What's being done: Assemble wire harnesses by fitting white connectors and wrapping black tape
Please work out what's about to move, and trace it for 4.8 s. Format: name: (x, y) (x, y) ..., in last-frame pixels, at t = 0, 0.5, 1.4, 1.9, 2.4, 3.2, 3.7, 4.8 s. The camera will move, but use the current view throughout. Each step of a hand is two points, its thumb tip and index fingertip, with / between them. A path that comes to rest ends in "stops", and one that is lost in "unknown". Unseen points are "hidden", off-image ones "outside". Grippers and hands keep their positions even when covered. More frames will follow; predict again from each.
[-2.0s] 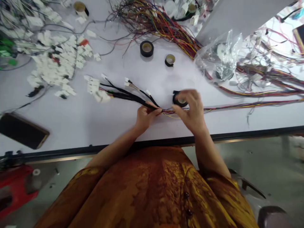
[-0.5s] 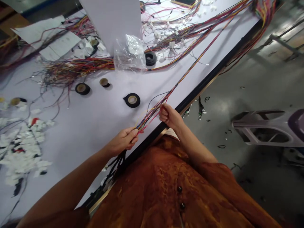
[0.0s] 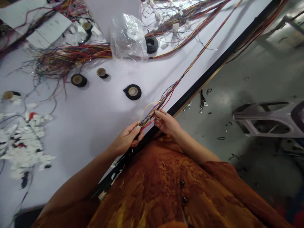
wire harness with black-taped branches and white connectors: (146, 120) (149, 122) (152, 126) (151, 127) (155, 114) (152, 116) (147, 119) (145, 119)
left hand: (143, 126)/(147, 126) (142, 129)/(142, 131) (151, 139)/(145, 142) (163, 105)/(163, 105) (158, 114)/(158, 120) (148, 124)/(147, 126) (143, 128)/(147, 127) (143, 122)/(143, 127)
right hand: (155, 112)/(155, 112) (155, 122)/(154, 120) (153, 119)/(151, 124) (145, 134)/(141, 135) unknown

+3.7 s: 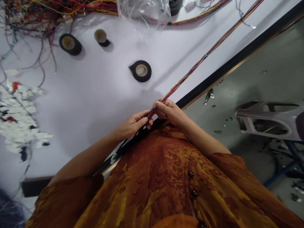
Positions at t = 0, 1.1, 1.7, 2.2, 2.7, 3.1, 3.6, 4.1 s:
wire harness with black-taped branches and white connectors: (157, 108) (154, 108) (148, 107) (147, 106) (148, 110) (149, 111) (150, 108) (153, 102)
black tape roll: (142, 71) (142, 71) (142, 71) (153, 101) (151, 122) (136, 106) (139, 105) (129, 112)
left hand: (152, 118)/(155, 117) (152, 112)/(150, 117) (145, 110)/(139, 112) (145, 110)/(138, 111) (147, 113)/(148, 117) (146, 115)/(146, 119) (146, 113)/(145, 117) (144, 119)/(145, 118)
right hand: (156, 102)/(155, 110) (148, 109)/(151, 113) (149, 106)/(148, 102) (152, 108)/(152, 105) (155, 126)/(157, 124) (139, 101)/(140, 94) (146, 117)/(142, 113) (148, 128)/(141, 118)

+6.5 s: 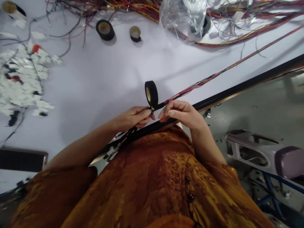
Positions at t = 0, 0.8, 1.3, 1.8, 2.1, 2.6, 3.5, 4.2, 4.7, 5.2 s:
wire harness with black-taped branches and white connectors: (162, 105) (167, 101) (160, 105) (157, 105) (158, 110) (163, 110) (161, 109) (162, 108) (163, 108) (160, 104)
black tape roll: (152, 94) (155, 106) (146, 106) (152, 117) (155, 125) (150, 105) (154, 123) (145, 105) (148, 109) (149, 114)
left hand: (153, 111)/(153, 119) (150, 115)/(147, 119) (149, 110)/(153, 118) (150, 114)/(147, 121) (150, 117)/(151, 116) (150, 118)/(150, 122) (149, 117)/(150, 118) (150, 116)/(153, 123) (150, 114)/(151, 126) (145, 114)/(145, 114)
right hand: (164, 109)/(158, 106) (163, 117)/(152, 114) (159, 112)/(151, 92) (150, 117)/(145, 113) (151, 128)/(150, 119) (144, 130)/(139, 124) (150, 129)/(147, 115) (157, 118)/(152, 94) (157, 122)/(141, 98) (150, 140)/(148, 123)

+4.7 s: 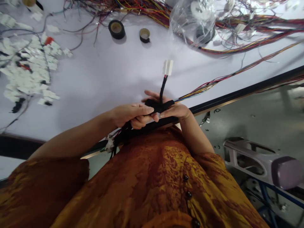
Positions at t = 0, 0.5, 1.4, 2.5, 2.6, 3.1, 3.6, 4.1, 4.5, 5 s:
wire harness with black-taped branches and white connectors: (169, 104) (164, 102) (164, 100) (167, 102) (164, 100) (165, 101) (164, 102) (171, 102) (168, 99) (167, 110)
black tape roll: (153, 104) (155, 108) hidden (167, 126) (165, 125) (167, 123) (170, 126) (161, 98) (159, 106) (161, 122)
left hand: (156, 108)/(156, 121) (149, 110)/(148, 111) (153, 105)/(150, 117) (155, 108)/(153, 113) (154, 103)/(150, 112) (155, 104)/(150, 113) (154, 106)/(152, 112) (155, 111)/(153, 114) (158, 105)/(153, 115) (158, 115)/(159, 115)
right hand: (161, 117)/(147, 94) (155, 133)/(152, 118) unknown

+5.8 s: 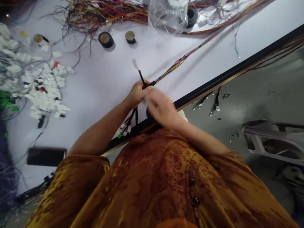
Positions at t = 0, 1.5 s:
black tape roll: (152, 111) (167, 61)
left hand: (152, 89)/(151, 89) (161, 50)/(160, 53)

